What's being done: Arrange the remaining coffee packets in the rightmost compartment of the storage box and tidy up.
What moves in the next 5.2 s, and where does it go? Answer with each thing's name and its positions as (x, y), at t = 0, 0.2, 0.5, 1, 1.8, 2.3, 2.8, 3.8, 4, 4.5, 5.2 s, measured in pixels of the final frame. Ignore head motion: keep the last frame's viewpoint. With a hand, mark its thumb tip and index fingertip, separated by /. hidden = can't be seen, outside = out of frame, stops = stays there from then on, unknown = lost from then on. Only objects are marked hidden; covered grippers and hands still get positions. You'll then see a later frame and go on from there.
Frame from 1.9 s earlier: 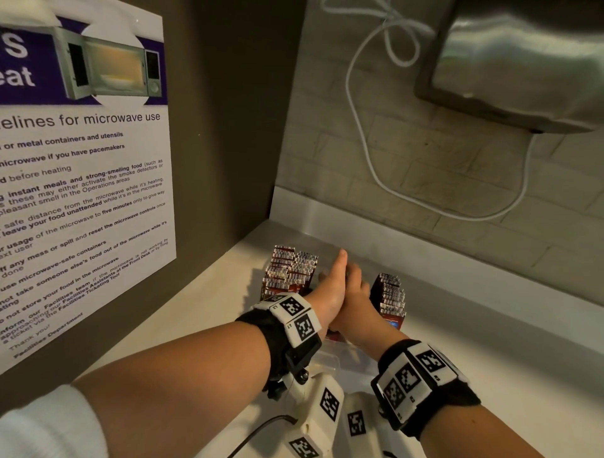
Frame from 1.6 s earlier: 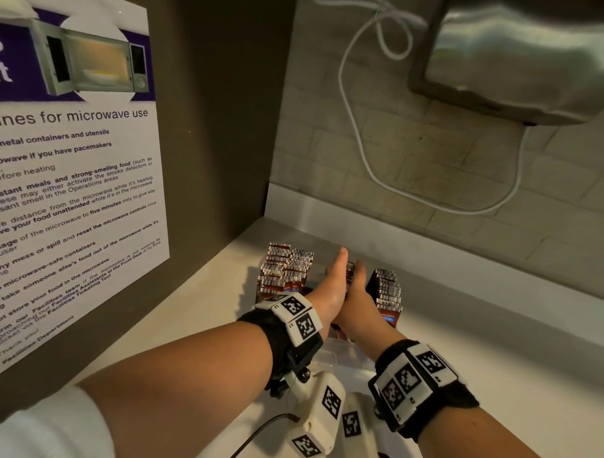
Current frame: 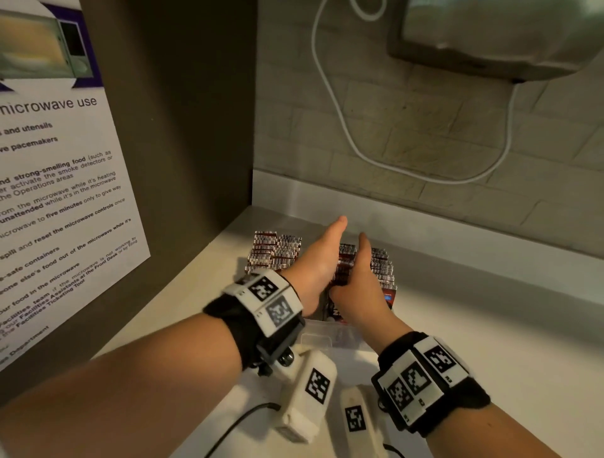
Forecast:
bunch of red-black coffee packets: (344, 269) (340, 283) (343, 268) stops
bunch of red-black coffee packets: (287, 255) (287, 255) (287, 255) (279, 264) (280, 268) (283, 265) (307, 251) (298, 264) (298, 264) (303, 264) (306, 263)
right hand: (335, 289)/(364, 232) (345, 273)/(362, 216) (324, 256)/(318, 223) (267, 300)/(278, 219) (268, 296)/(291, 222) (274, 299)/(290, 225) (279, 288)/(294, 234) (292, 299)/(308, 227) (290, 300)/(311, 227) (285, 300)/(315, 227) (287, 297)/(327, 234)

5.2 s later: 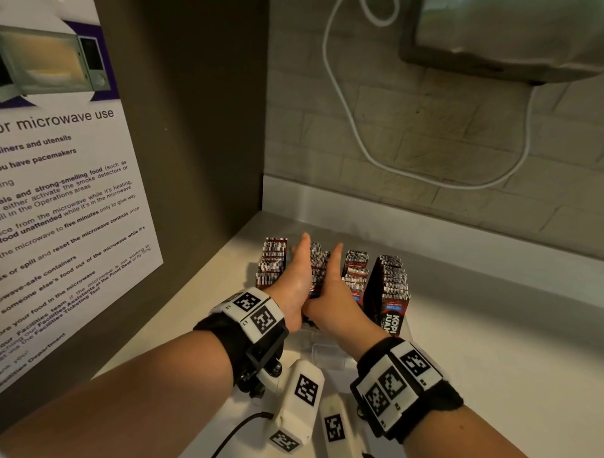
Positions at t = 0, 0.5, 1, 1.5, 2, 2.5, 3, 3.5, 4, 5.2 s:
bunch of red-black coffee packets: (356, 277) (356, 277) (356, 277) (356, 277) (356, 277) (357, 286) (355, 285) (350, 294) stops
bunch of red-black coffee packets: (318, 272) (321, 270) (302, 285) (302, 285) (302, 285) (302, 285) (302, 285) (302, 285) (301, 289) (312, 286)
bunch of red-black coffee packets: (272, 263) (272, 263) (272, 263) (266, 277) stops
left hand: (310, 227)/(308, 251) (313, 229)/(306, 253) (276, 175)/(279, 181) (256, 235)/(281, 254) (247, 217)/(264, 220) (346, 230)/(376, 261) (346, 230)/(368, 266) (318, 226)/(321, 216) (275, 292)/(278, 278) (274, 287)/(278, 276)
right hand: (298, 305)/(339, 241) (294, 306)/(334, 239) (323, 265)/(349, 209) (249, 264)/(297, 239) (288, 231)/(303, 211) (347, 258)/(338, 269) (353, 239)/(354, 259) (352, 260)/(342, 248) (315, 295)/(306, 275) (352, 297)/(347, 288)

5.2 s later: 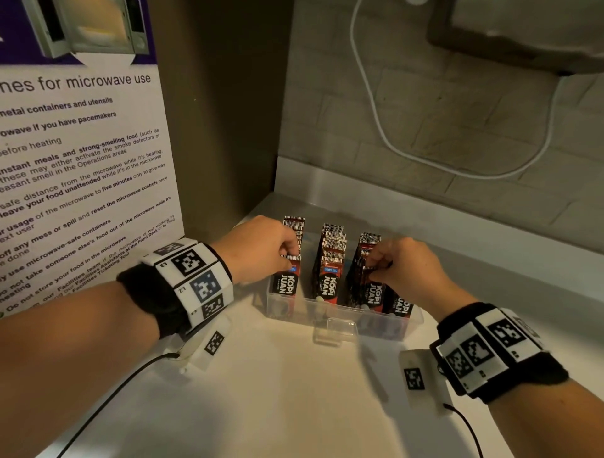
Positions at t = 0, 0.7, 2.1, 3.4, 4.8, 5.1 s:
bunch of red-black coffee packets: (365, 272) (368, 255) (368, 255) (368, 255) (373, 272) (371, 270)
bunch of red-black coffee packets: (330, 264) (330, 268) (333, 251) (333, 253) (334, 244) (334, 244)
bunch of red-black coffee packets: (290, 257) (293, 257) (290, 246) (296, 240) stops
left hand: (293, 263)/(297, 253) (298, 260)/(295, 251) (276, 274)/(302, 243) (326, 205)/(331, 237) (372, 211)/(394, 255) (364, 214)/(374, 252)
right hand: (368, 277)/(364, 267) (319, 259)/(322, 244) (282, 271)/(293, 247) (325, 283)/(342, 241) (362, 258)/(359, 266) (357, 229)/(360, 254)

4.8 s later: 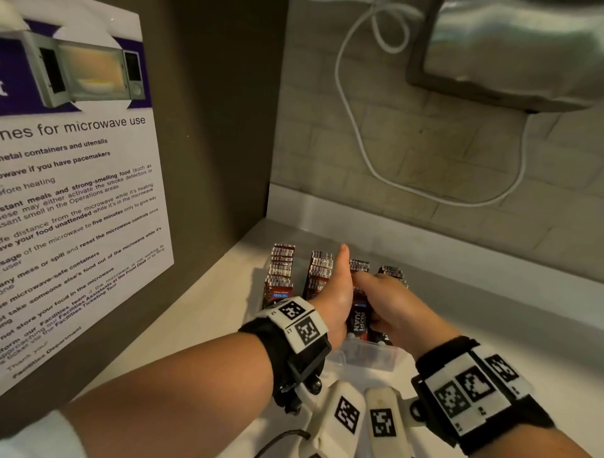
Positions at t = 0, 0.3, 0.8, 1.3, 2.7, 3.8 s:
left hand: (357, 240)/(381, 282) (350, 242)/(362, 279) (355, 243)/(370, 280) (364, 237)/(370, 279) (360, 226)/(371, 249) (344, 291)/(327, 243)
right hand: (349, 286)/(346, 294) (344, 257)/(349, 281) (349, 256)/(353, 274) (356, 261)/(339, 275) (374, 235)/(369, 246) (370, 272)/(393, 243)

